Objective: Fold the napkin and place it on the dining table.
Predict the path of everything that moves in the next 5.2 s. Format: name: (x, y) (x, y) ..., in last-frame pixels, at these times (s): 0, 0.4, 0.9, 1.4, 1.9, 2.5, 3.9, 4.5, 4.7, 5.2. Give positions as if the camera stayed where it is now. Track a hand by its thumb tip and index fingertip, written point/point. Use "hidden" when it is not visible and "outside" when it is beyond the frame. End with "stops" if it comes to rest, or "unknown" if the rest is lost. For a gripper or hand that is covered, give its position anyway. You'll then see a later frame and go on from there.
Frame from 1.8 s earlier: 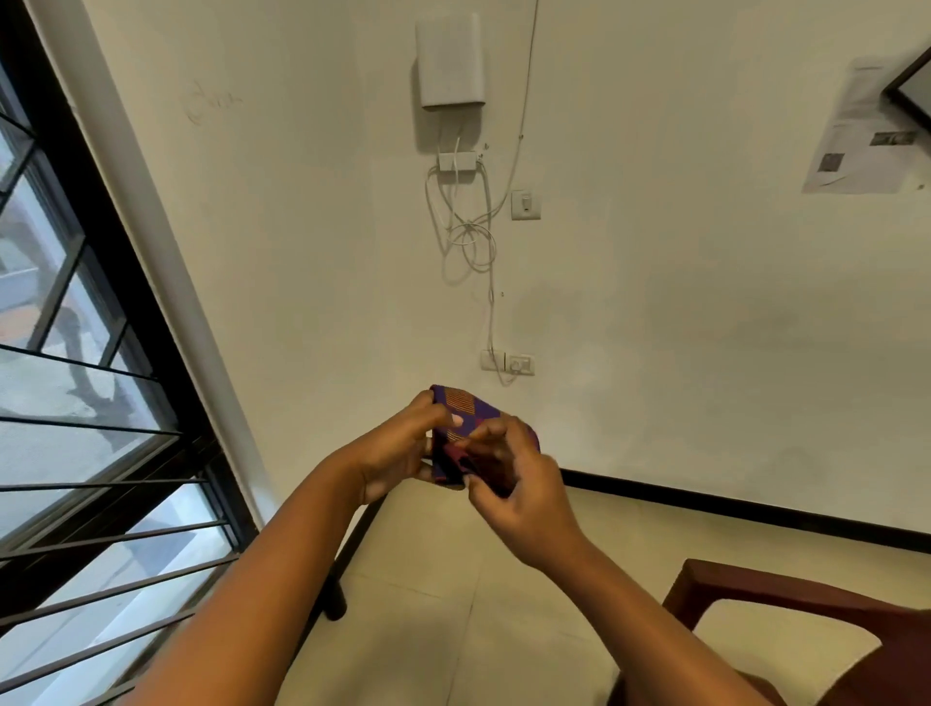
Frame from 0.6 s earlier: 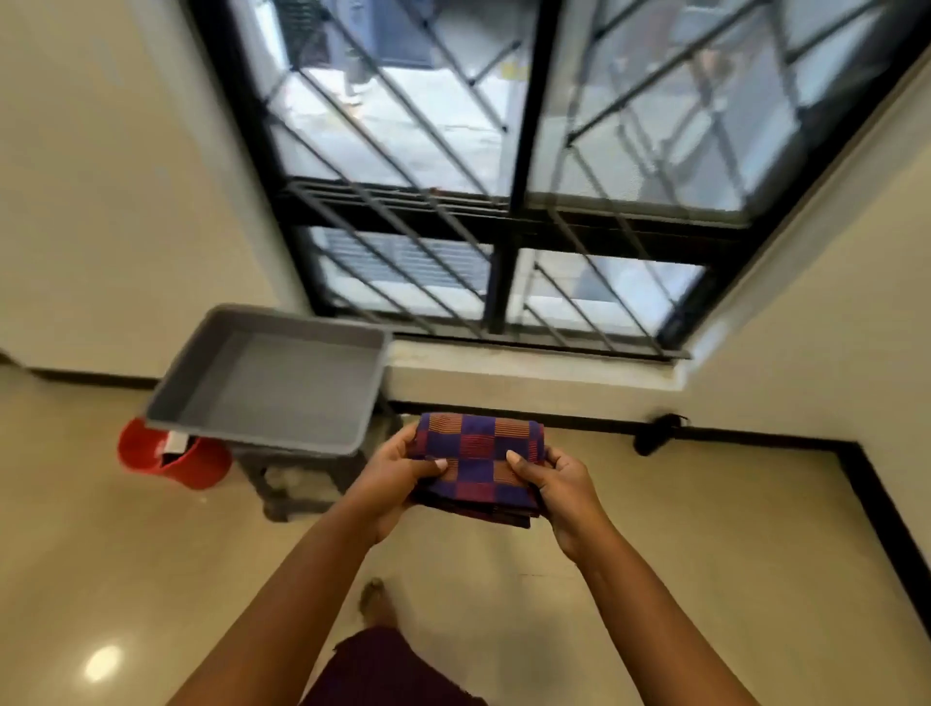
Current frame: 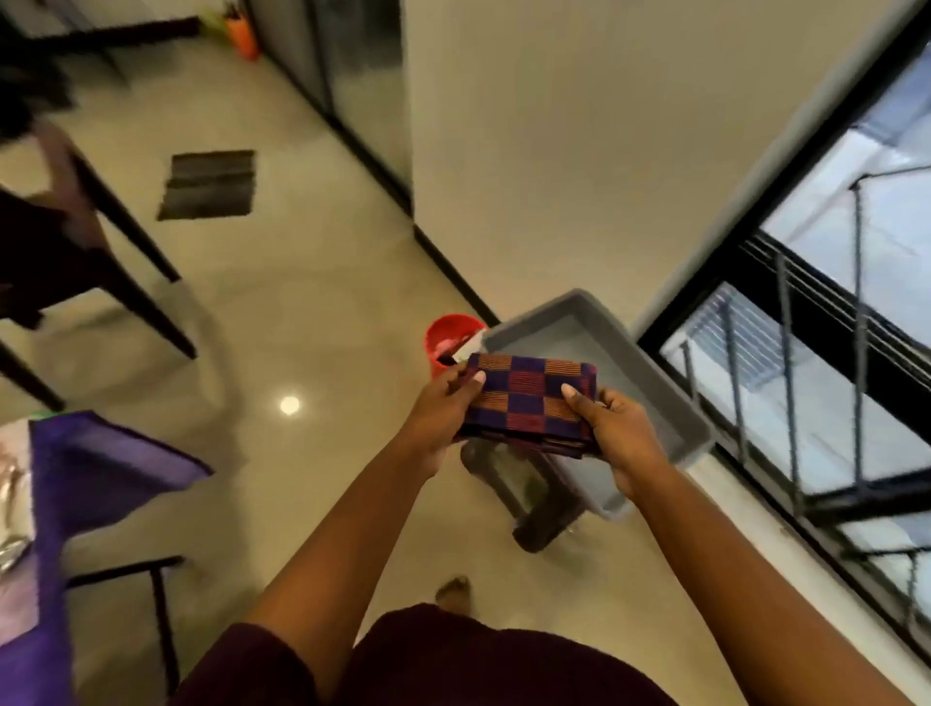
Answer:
purple and orange checkered napkin: (528, 402) (346, 360) (157, 297) outside outside outside outside outside outside outside
left hand: (474, 372)/(480, 364) (290, 361)/(281, 349) (115, 314)/(93, 315) outside outside outside outside outside outside outside
right hand: (557, 382)/(559, 386) (358, 320)/(363, 328) (161, 255)/(168, 263) outside outside outside outside outside outside outside

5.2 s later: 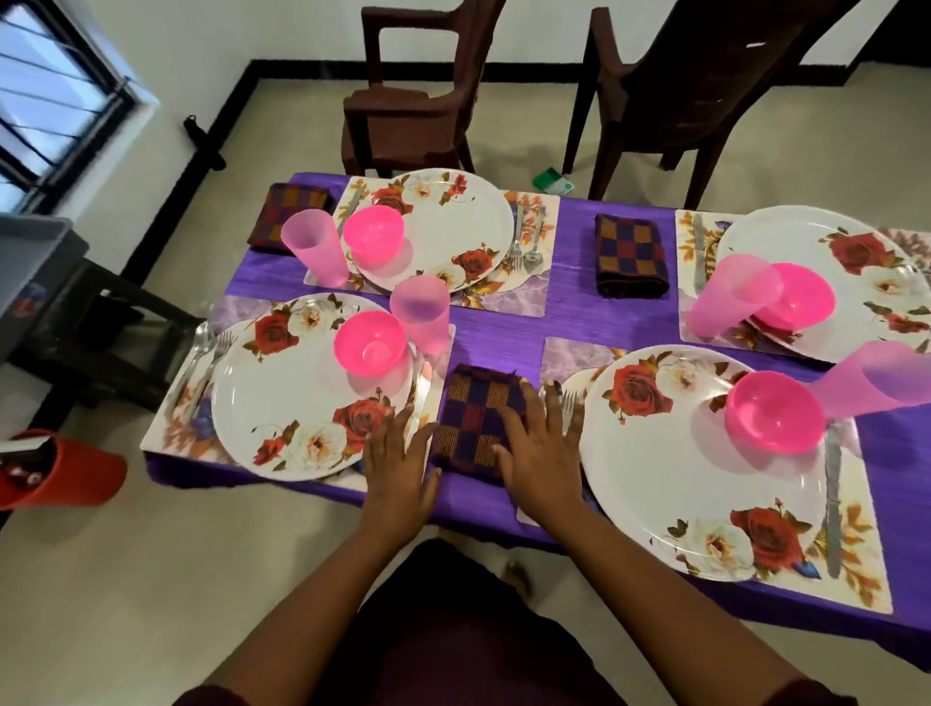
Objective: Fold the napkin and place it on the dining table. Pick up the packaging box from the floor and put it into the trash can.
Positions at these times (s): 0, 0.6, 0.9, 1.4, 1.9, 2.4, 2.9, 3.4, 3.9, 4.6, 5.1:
green and white packaging pouch: outside outside outside outside outside outside outside outside outside outside (134, 685)
left hand: (430, 475)/(429, 428) (353, 630)/(338, 579) outside outside outside outside outside outside outside outside outside
right hand: (498, 456)/(508, 416) (465, 472)/(482, 427) (426, 633)/(436, 584) outside outside outside outside outside outside outside/(303, 683) (190, 686)/(182, 671)

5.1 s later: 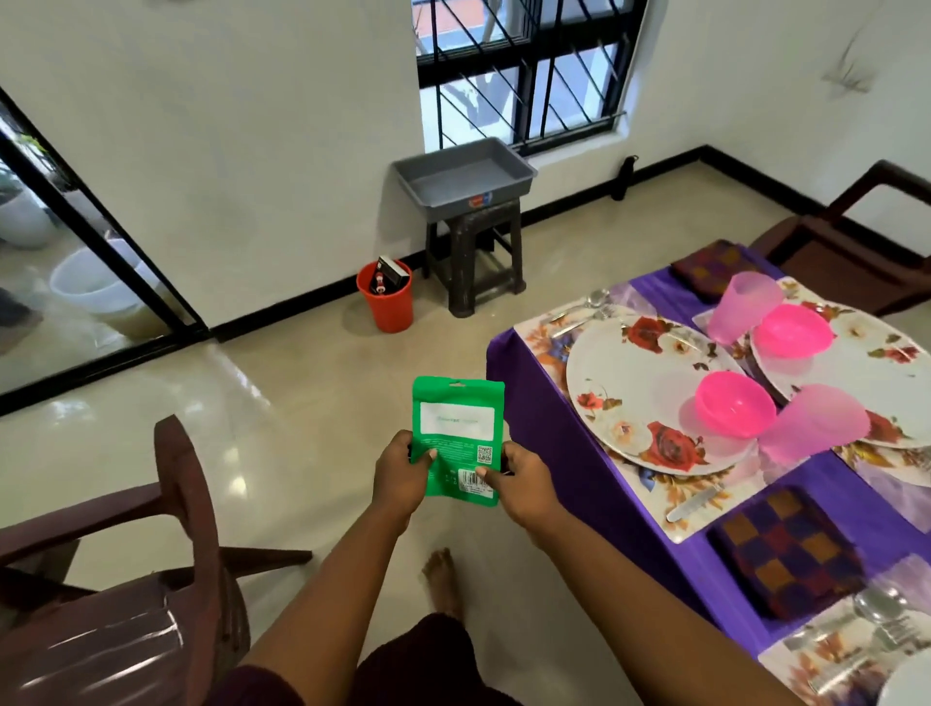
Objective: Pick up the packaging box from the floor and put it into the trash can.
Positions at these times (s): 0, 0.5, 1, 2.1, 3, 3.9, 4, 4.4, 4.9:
green and white packaging pouch: (457, 440) (425, 320) (443, 247) (378, 197) (368, 211) hidden hidden hidden hidden
left hand: (431, 454)/(430, 451) (398, 332)/(398, 325) (415, 264)/(415, 248) (368, 200)/(365, 197) (332, 222)/(335, 223) (504, 167)/(517, 162) (526, 167)/(539, 161) (607, 145)/(619, 142) (685, 138)/(700, 132)
right hand: (478, 474)/(478, 461) (438, 322)/(461, 292) (458, 256)/(472, 250) (394, 203)/(393, 209) (393, 216)/(402, 223) (563, 169)/(566, 172) (583, 167)/(588, 172) (642, 166)/(648, 170) (728, 145)/(731, 146)

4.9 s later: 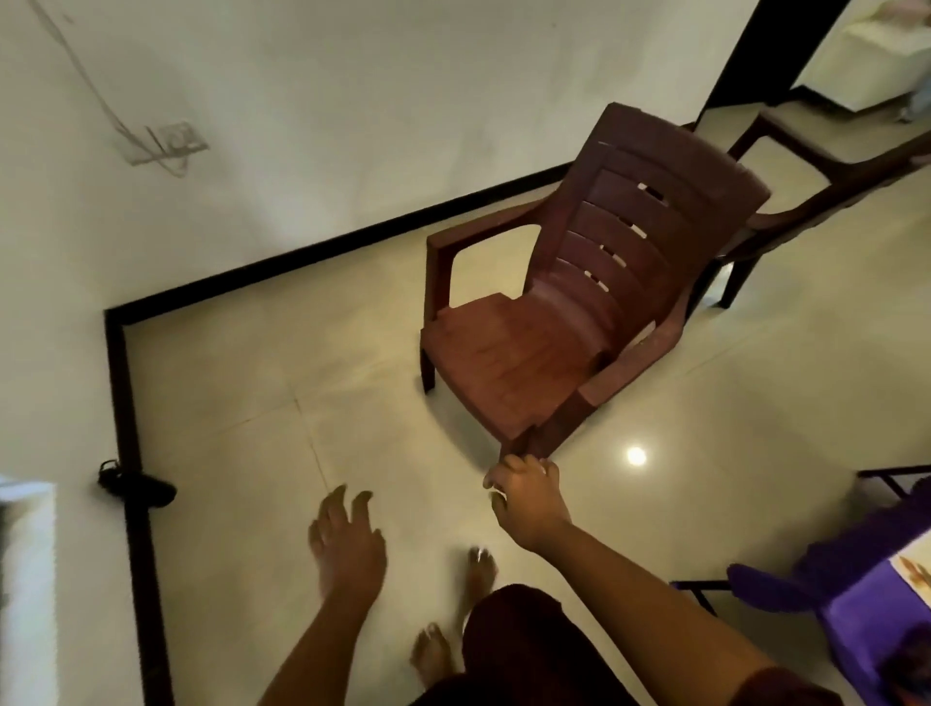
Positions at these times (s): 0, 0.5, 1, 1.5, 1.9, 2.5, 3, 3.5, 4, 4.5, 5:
left hand: (381, 529)/(370, 487) (384, 328)/(370, 283) (352, 248)/(341, 213) (293, 193)/(298, 173) (377, 165)/(392, 150) (504, 109)/(519, 107) (597, 140)/(604, 148) (594, 230)/(594, 236) (612, 293)/(611, 296) (596, 308)/(595, 311) (594, 304)/(595, 307)
right hand: (495, 485)/(485, 473) (491, 331)/(483, 321) (422, 233)/(417, 227) (397, 163)/(401, 157) (455, 159)/(463, 158) (536, 131)/(544, 141) (578, 164)/(579, 172) (594, 234)/(594, 242) (595, 300)/(593, 306) (588, 313)/(585, 320) (584, 311)/(586, 319)

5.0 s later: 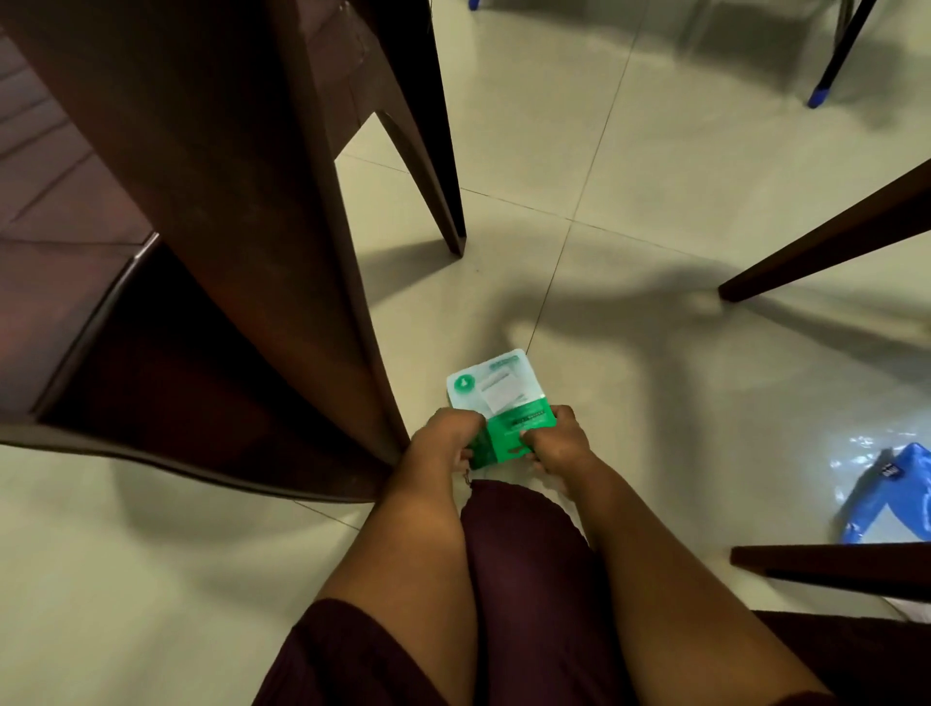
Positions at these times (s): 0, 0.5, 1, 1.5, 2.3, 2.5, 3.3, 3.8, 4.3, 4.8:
green and white packaging pouch: (500, 406) (512, 365) (577, 357) hidden hidden hidden hidden hidden hidden outside
left hand: (483, 423)/(465, 426) (469, 383)/(472, 393) (505, 412)/(500, 419) unknown
right hand: (529, 434)/(539, 416) (548, 392)/(548, 394) (660, 437)/(659, 429) unknown

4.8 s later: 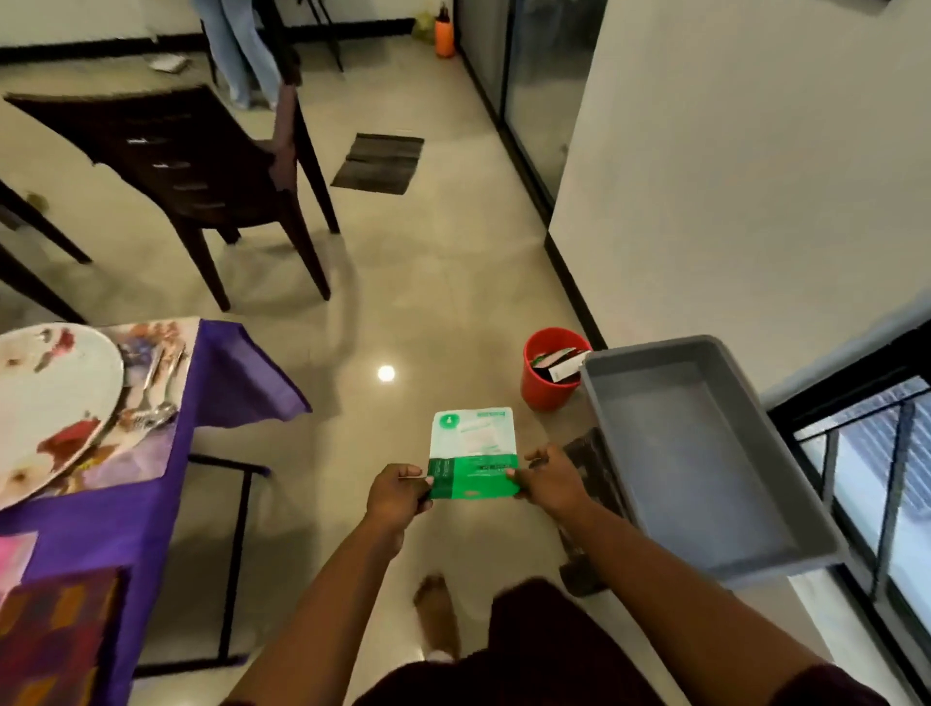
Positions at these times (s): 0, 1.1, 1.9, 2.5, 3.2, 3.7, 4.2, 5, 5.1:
green and white packaging pouch: (473, 454) (576, 308) (560, 282) (554, 323) hidden hidden hidden hidden hidden
left hand: (427, 482)/(421, 475) (556, 308)/(554, 309) (502, 304)/(499, 303) (393, 475)/(380, 466) outside outside outside unknown
right hand: (508, 469)/(527, 459) (592, 322)/(587, 315) (552, 295)/(553, 295) (452, 376)/(452, 371) outside outside outside unknown

